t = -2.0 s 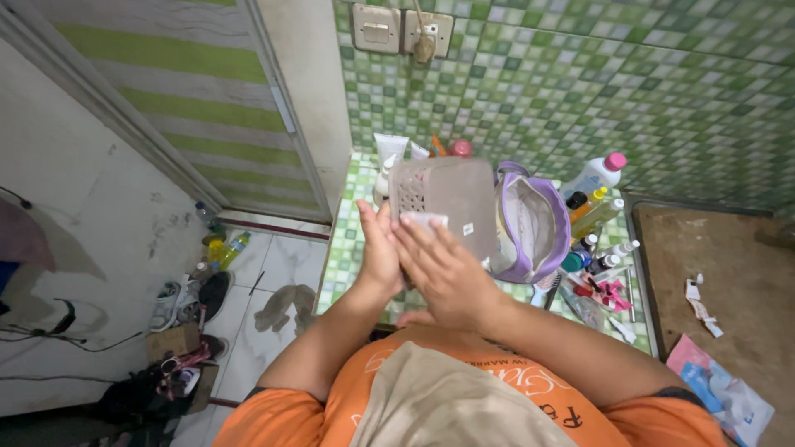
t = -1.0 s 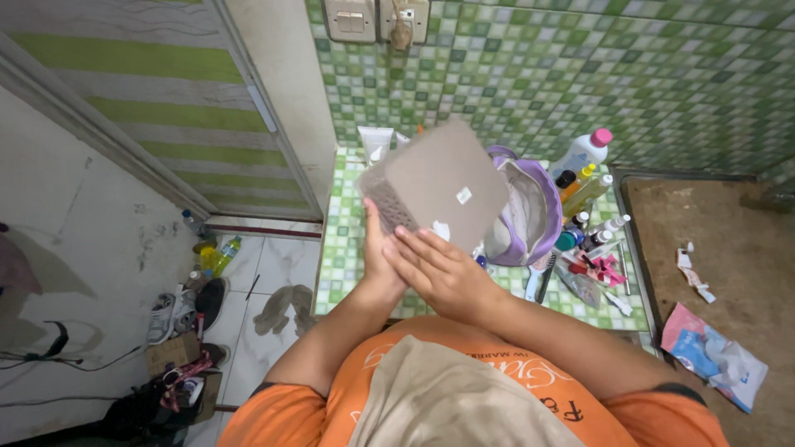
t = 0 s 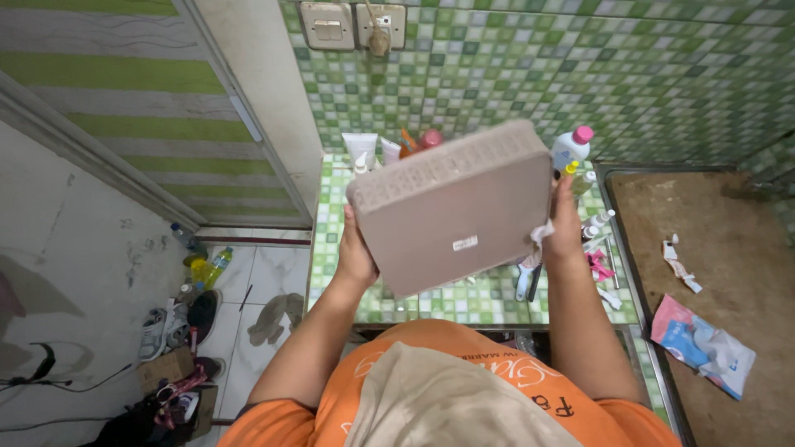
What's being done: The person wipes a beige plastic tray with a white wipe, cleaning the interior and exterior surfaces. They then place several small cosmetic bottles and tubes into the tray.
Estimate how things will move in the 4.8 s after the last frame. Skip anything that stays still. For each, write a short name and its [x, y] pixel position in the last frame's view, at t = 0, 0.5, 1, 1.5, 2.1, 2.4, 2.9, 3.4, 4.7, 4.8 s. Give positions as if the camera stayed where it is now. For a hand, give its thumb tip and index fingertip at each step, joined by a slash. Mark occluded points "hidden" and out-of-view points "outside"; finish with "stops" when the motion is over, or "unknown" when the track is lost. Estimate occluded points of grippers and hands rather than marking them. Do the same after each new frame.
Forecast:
beige plastic tray: [452, 211] [468, 220] [431, 209] [444, 231] [459, 241] [447, 234] [445, 234] [453, 242] [435, 230] [443, 234]
crumpled white wet wipe: [540, 232] [533, 239] [525, 246] [434, 183] [412, 236] [475, 221] [478, 214] hidden [470, 231] [479, 194]
left hand: [346, 209]/[385, 193] [351, 203]/[390, 195] [381, 231]/[352, 182] [401, 243]/[377, 192] [408, 247]/[391, 194] [395, 238]/[376, 189] [395, 235]/[374, 191] [404, 249]/[386, 197] [386, 236]/[365, 186] [394, 237]/[373, 185]
right hand: [571, 176]/[530, 163] [496, 259]/[530, 260] [551, 208]/[530, 216] [444, 192]/[442, 188] [428, 257]/[420, 246] [484, 218]/[478, 208] [485, 225]/[485, 205] [412, 259]/[399, 241] [490, 235]/[485, 222] [495, 208]/[491, 195]

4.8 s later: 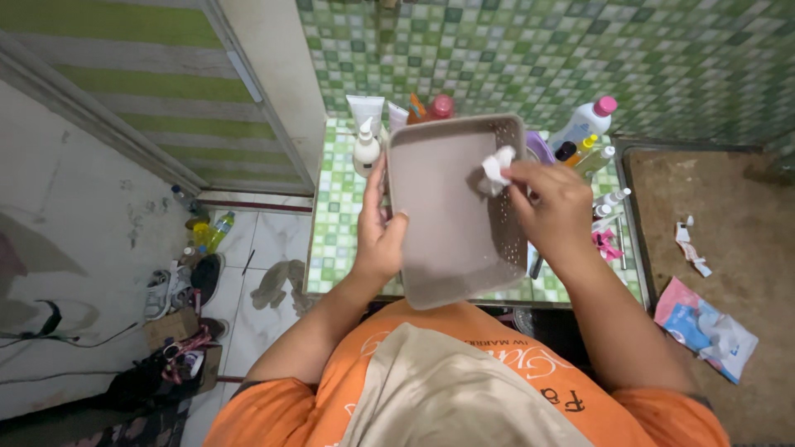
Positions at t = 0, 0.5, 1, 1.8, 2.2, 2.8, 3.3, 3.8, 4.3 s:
beige plastic tray: [456, 211] [454, 216] [445, 202] [440, 183] [443, 184] [437, 190] [440, 197] [436, 195] [391, 193]
crumpled white wet wipe: [497, 170] [478, 207] [506, 194] [389, 198] [394, 220] [416, 226] [479, 208] [510, 206] [521, 201]
left hand: [403, 212]/[384, 155] [404, 222]/[388, 164] [383, 209]/[364, 158] [380, 195]/[353, 144] [377, 196]/[352, 145] [384, 197]/[357, 147] [385, 198]/[364, 150] [379, 203]/[357, 159] [337, 209]/[312, 175]
right hand: [514, 186]/[510, 172] [498, 225]/[490, 221] [524, 191]/[525, 177] [407, 244]/[382, 221] [413, 250]/[387, 232] [429, 247]/[416, 236] [488, 237]/[480, 231] [519, 215]/[521, 203] [530, 210]/[530, 191]

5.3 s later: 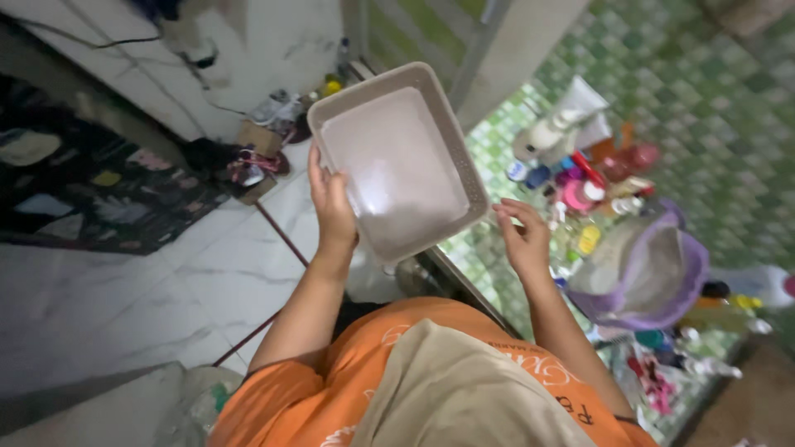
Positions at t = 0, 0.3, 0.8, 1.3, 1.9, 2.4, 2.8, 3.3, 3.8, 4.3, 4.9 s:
beige plastic tray: [397, 166] [278, 157] outside outside outside outside outside [27, 185] [80, 117] [107, 94] [94, 79]
pink tissue pack: hidden hidden hidden outside outside outside outside outside outside outside [128, 30]
white paper tissues: hidden hidden hidden hidden outside outside outside outside outside outside [198, 10]
left hand: [340, 173]/[321, 140] [206, 172]/[187, 138] outside outside outside outside outside outside [3, 128]/outside [40, 103]/[28, 75] [31, 99]/[9, 79]
right hand: [501, 214]/[497, 206] [391, 190]/[378, 186] [90, 183]/[73, 175] outside outside outside outside [14, 88]/outside [112, 20]/outside [183, 46]/[187, 13] [247, 107]/[243, 77]

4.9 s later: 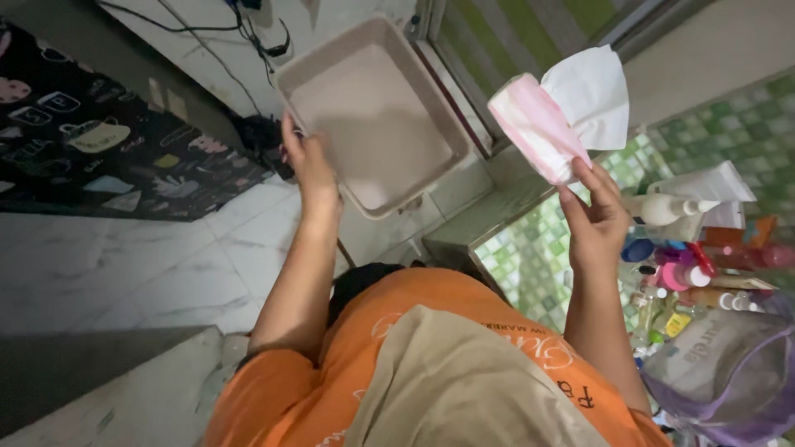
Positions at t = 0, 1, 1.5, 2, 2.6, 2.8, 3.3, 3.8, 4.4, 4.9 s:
beige plastic tray: [373, 117] [530, 187] [536, 224] [559, 248] [571, 241] [567, 236] [573, 225] [569, 218] [620, 259] [624, 253]
pink tissue pack: [538, 129] [629, 259] [672, 307] stops
white paper tissues: [589, 97] [651, 238] [646, 290] [702, 320] [763, 318] [713, 332] [664, 288] [715, 274] [639, 228] [653, 208]
left hand: [318, 135]/[293, 107] [484, 166]/[479, 126] [507, 185]/[522, 151] [537, 207]/[549, 174] [540, 207]/[544, 168] [537, 199]/[544, 163] [544, 186]/[556, 150] [538, 176]/[553, 140] [583, 211]/[629, 163] [595, 201]/[630, 155]
right hand: [563, 192]/[578, 162] [589, 297]/[606, 286] [635, 309]/[644, 312] [680, 330]/[687, 321] [762, 340]/[766, 331] [699, 322]/[711, 304] [671, 289]/[680, 282] [740, 293]/[744, 283] [601, 220]/[647, 196] [602, 228]/[638, 183]

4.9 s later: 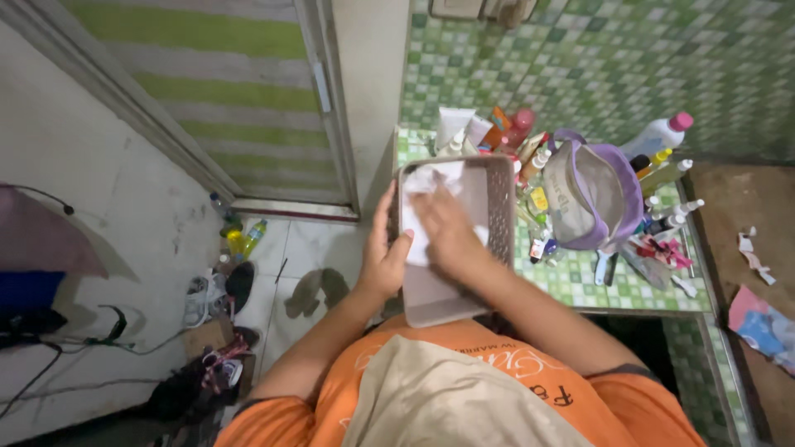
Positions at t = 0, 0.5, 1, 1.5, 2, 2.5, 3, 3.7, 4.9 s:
beige plastic tray: [456, 241] [470, 247] [458, 246] [472, 231] [494, 262] [464, 250] [457, 224] [485, 184] [474, 164]
white paper tissues: [432, 209] [440, 217] [485, 215] [439, 295] [479, 211] [497, 204] [473, 275] [499, 260] [575, 210]
left hand: [407, 233]/[394, 190] [425, 227]/[418, 182] [409, 229]/[404, 183] [426, 225]/[413, 179] [455, 243]/[448, 198] [427, 233]/[421, 187] [412, 215]/[399, 177] [430, 196]/[408, 166] [423, 206]/[393, 181]
right hand: [434, 236]/[416, 198] [443, 246]/[426, 211] [498, 227]/[494, 199] [452, 307]/[433, 289] [466, 200]/[484, 186] [504, 224]/[503, 213] [482, 298]/[481, 289] [494, 276]/[506, 262] [548, 234]/[576, 196]

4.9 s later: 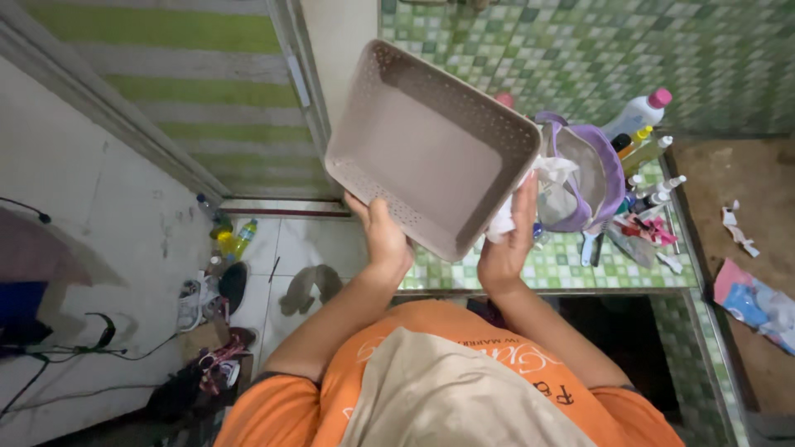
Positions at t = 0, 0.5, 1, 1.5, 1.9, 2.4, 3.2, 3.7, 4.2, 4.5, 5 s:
beige plastic tray: [430, 151] [430, 156] [439, 173] [422, 182] [419, 167] [423, 210] [430, 222] [425, 204] [434, 205] [416, 212] [383, 189]
white paper tissues: [524, 196] [491, 230] [535, 164] [500, 206] [434, 220] [433, 189] [502, 134] [444, 206] [392, 188] [408, 163] [395, 216]
left hand: [379, 197]/[349, 173] [390, 201]/[374, 178] [389, 202]/[370, 179] [403, 190]/[407, 164] [407, 191]/[427, 187] [415, 202]/[419, 208] [388, 230]/[408, 215] [371, 203]/[397, 209] [368, 196]/[393, 194] [359, 199]/[387, 193] [315, 187]/[348, 176]
right hand: [499, 222]/[524, 182] [481, 223]/[485, 203] [510, 198]/[537, 149] [472, 243]/[473, 214] [423, 262]/[417, 224] [434, 235]/[424, 194] [508, 154]/[497, 154] [442, 221]/[439, 199] [399, 244]/[386, 203] [415, 217]/[404, 167] [418, 246]/[393, 224]

